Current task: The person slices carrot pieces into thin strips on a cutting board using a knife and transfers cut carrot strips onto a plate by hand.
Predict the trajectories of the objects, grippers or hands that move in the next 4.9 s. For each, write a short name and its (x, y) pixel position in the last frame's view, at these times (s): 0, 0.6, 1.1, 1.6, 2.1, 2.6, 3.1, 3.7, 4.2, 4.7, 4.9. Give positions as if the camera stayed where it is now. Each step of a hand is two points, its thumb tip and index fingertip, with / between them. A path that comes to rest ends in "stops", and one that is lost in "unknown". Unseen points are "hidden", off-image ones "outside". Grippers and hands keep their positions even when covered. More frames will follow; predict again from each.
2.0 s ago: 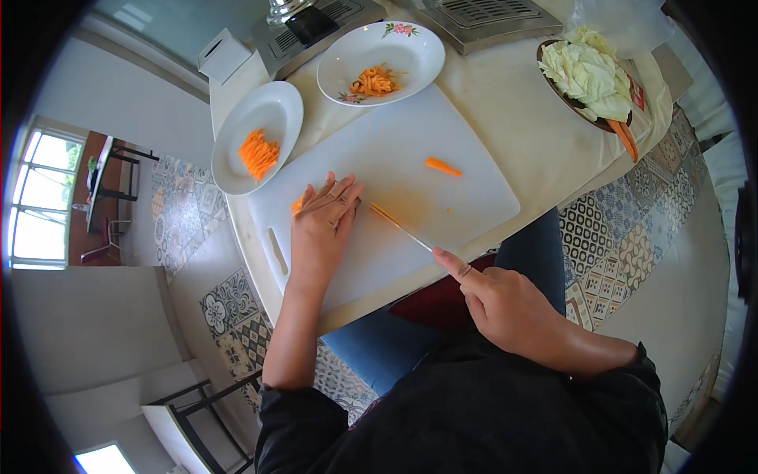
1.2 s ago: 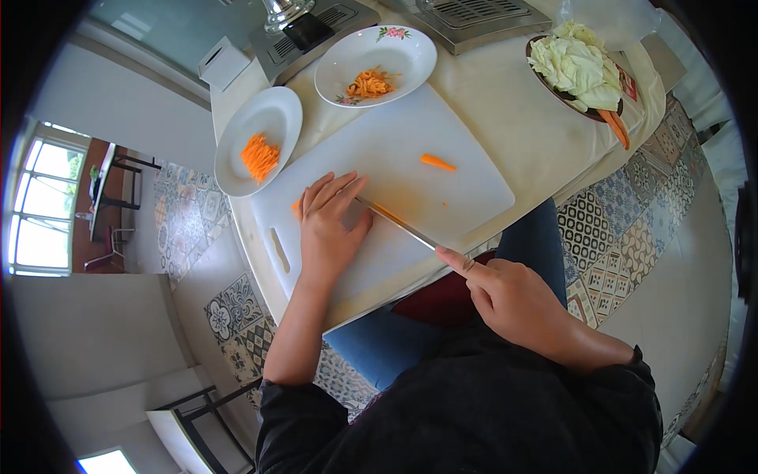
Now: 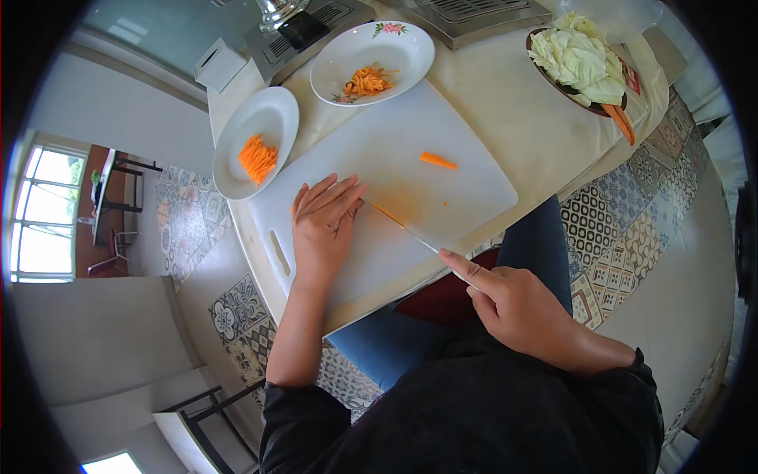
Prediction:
white-handled kitchen knife: (429, 245) (423, 239) (433, 237) (424, 230) (420, 232) (424, 239) (462, 238) (506, 252) (507, 267) (501, 276) (505, 276)
left hand: (355, 202)/(361, 185) (350, 203)/(356, 181) (343, 208)/(342, 172) (361, 250)/(354, 235) (392, 238)/(379, 214) (393, 238)/(379, 214) (369, 242)/(349, 231) (394, 240)/(372, 224) (398, 233)/(372, 219) (381, 232)/(372, 217) (377, 232)/(369, 219)
right hand: (475, 296)/(446, 248) (470, 287)/(441, 238) (476, 275)/(451, 231) (480, 272)/(451, 244) (474, 281)/(446, 251) (481, 281)/(447, 257) (519, 297)/(504, 256) (558, 285)/(538, 258) (561, 302)/(541, 271) (558, 306)/(538, 280) (563, 306)/(542, 281)

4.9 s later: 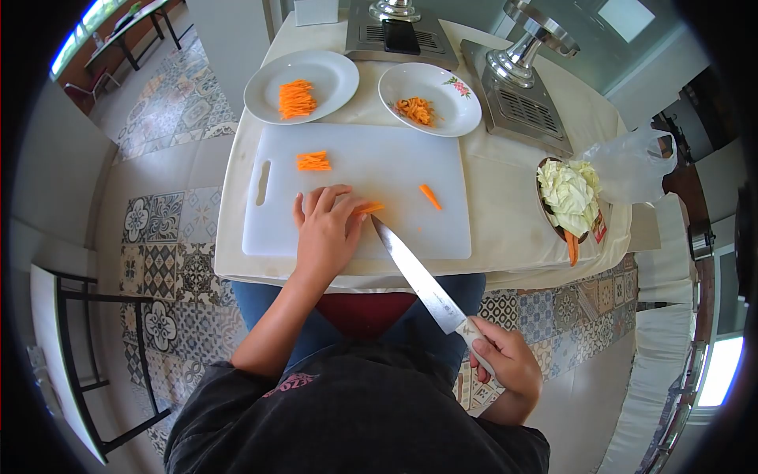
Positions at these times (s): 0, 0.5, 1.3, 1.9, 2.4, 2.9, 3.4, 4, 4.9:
white-handled kitchen knife: (438, 303) (429, 298) (414, 295) (418, 296) (402, 290) (366, 237) (327, 157) (324, 161) (380, 270)
thin carrot slice: (371, 209) (368, 206) (359, 210) (358, 206) (350, 199) (315, 131) (298, 88) (295, 90) hidden
left hand: (360, 218)/(360, 204) (359, 215)/(360, 208) (348, 212)/(350, 206) (346, 213)/(351, 203) (341, 207)/(344, 199) (305, 138)/(310, 131) (293, 92)/(295, 89) (284, 96)/(287, 94) (303, 161)/(306, 152)
right hand: (475, 343)/(463, 321) (462, 332)/(448, 315) (447, 329)/(430, 314) (449, 332)/(436, 313) (432, 328)/(420, 306) (399, 278)/(379, 255) (350, 185)/(335, 183) (351, 188)/(335, 190) (409, 312)/(394, 291)

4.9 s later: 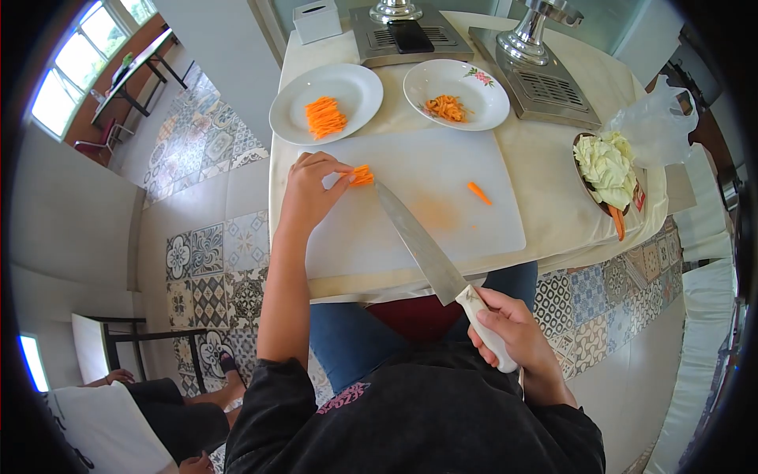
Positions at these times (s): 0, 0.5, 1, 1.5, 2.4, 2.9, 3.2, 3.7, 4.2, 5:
white-handled kitchen knife: (443, 275) (429, 274) (432, 275) (421, 247) (363, 154) (382, 188) (448, 251) (433, 269) (407, 238) (396, 200)
small bunch of carrot strips: (361, 180) (364, 179) (369, 181) (356, 146) (326, 102) (327, 102) hidden hidden hidden hidden
small bunch of carrot strips: (359, 172) (359, 172) (359, 172) (359, 172) (359, 172) (359, 172) (359, 172) (357, 173) (348, 152) (337, 120)
left hand: (346, 178)/(348, 169) (358, 184)/(357, 177) (362, 185)/(362, 178) (345, 151)/(347, 144) (316, 101)/(316, 100) (316, 103)/(317, 101) (316, 121)/(315, 118) (354, 183)/(359, 165) (341, 160)/(349, 148) (322, 127)/(329, 118)
right hand: (477, 312)/(459, 293) (464, 308)/(447, 289) (461, 312)/(447, 287) (452, 284)/(433, 262) (379, 170)/(363, 175) (409, 210)/(393, 212) (483, 286)/(465, 264) (464, 300)/(445, 280) (436, 268)/(416, 252) (426, 228)/(403, 220)

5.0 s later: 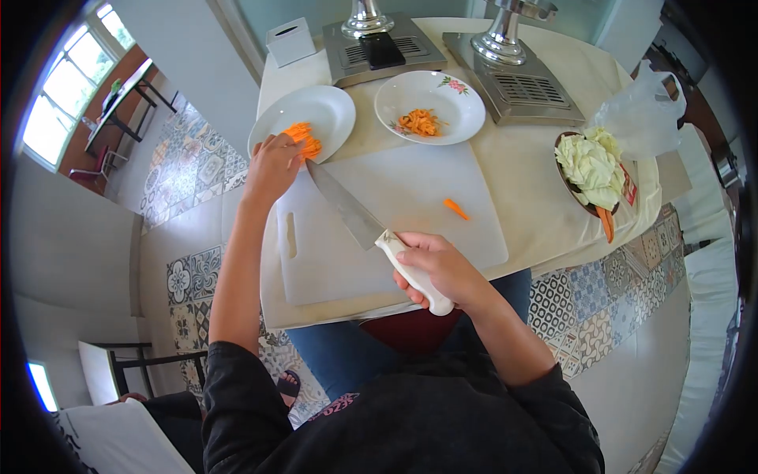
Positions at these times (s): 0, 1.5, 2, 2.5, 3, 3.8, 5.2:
white-handled kitchen knife: (367, 228) (504, 254) (492, 265) (457, 268) (462, 262) (460, 251) (453, 264)
tapered carrot piece: (456, 209) (431, 213) (420, 233) (413, 237) (417, 240) (431, 241) (429, 226)
left hand: (297, 155)/(302, 146) (419, 205)/(416, 195) (408, 236)/(419, 224) (389, 234)/(398, 224) (400, 233)/(408, 232) (413, 242)/(416, 234) (393, 214)/(401, 204)
right hand: (397, 254)/(377, 246) (507, 292)/(502, 278) (502, 304)/(505, 285) (478, 305)/(482, 282) (479, 296)/(484, 274) (478, 289)/(477, 260) (479, 312)/(468, 271)

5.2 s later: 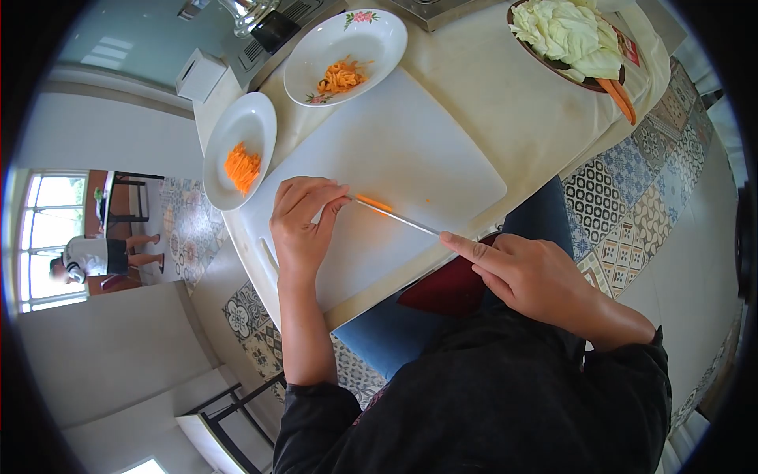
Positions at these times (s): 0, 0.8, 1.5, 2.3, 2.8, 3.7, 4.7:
white-handled kitchen knife: (429, 231) (428, 228) (427, 229) (417, 229) (424, 236) (442, 224) (457, 234)
left hand: (342, 199)/(341, 187) (340, 198)/(342, 187) (335, 195)/(340, 185) (341, 194)/(341, 184) (342, 205)/(341, 191) (378, 217)/(374, 196) (344, 203)/(338, 191)
right hand: (486, 276)/(448, 235) (482, 272)/(444, 234) (486, 270)/(445, 231) (480, 280)/(438, 235) (479, 279)/(439, 242) (489, 259)/(448, 236) (515, 284)/(483, 240)

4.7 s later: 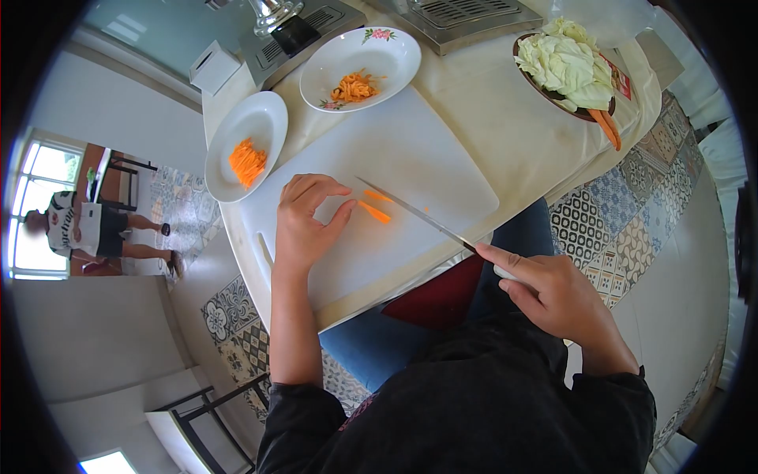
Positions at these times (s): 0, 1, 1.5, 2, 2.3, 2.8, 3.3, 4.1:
white-handled kitchen knife: (455, 237) (433, 248) (435, 249) (429, 246) (429, 245) (423, 241) (421, 243) (436, 241)
left hand: (348, 204)/(345, 191) (345, 203)/(348, 192) (350, 198)/(346, 192) (348, 202)/(346, 193) (347, 201)/(344, 194) (343, 196)/(340, 189) (355, 208)/(344, 181) (350, 227)/(363, 201)
right hand: (505, 286)/(479, 243) (481, 294)/(452, 254) (478, 294)/(451, 249) (477, 294)/(448, 249) (475, 294)/(446, 252) (468, 285)/(440, 244) (457, 279)/(437, 237) (479, 281)/(444, 251)

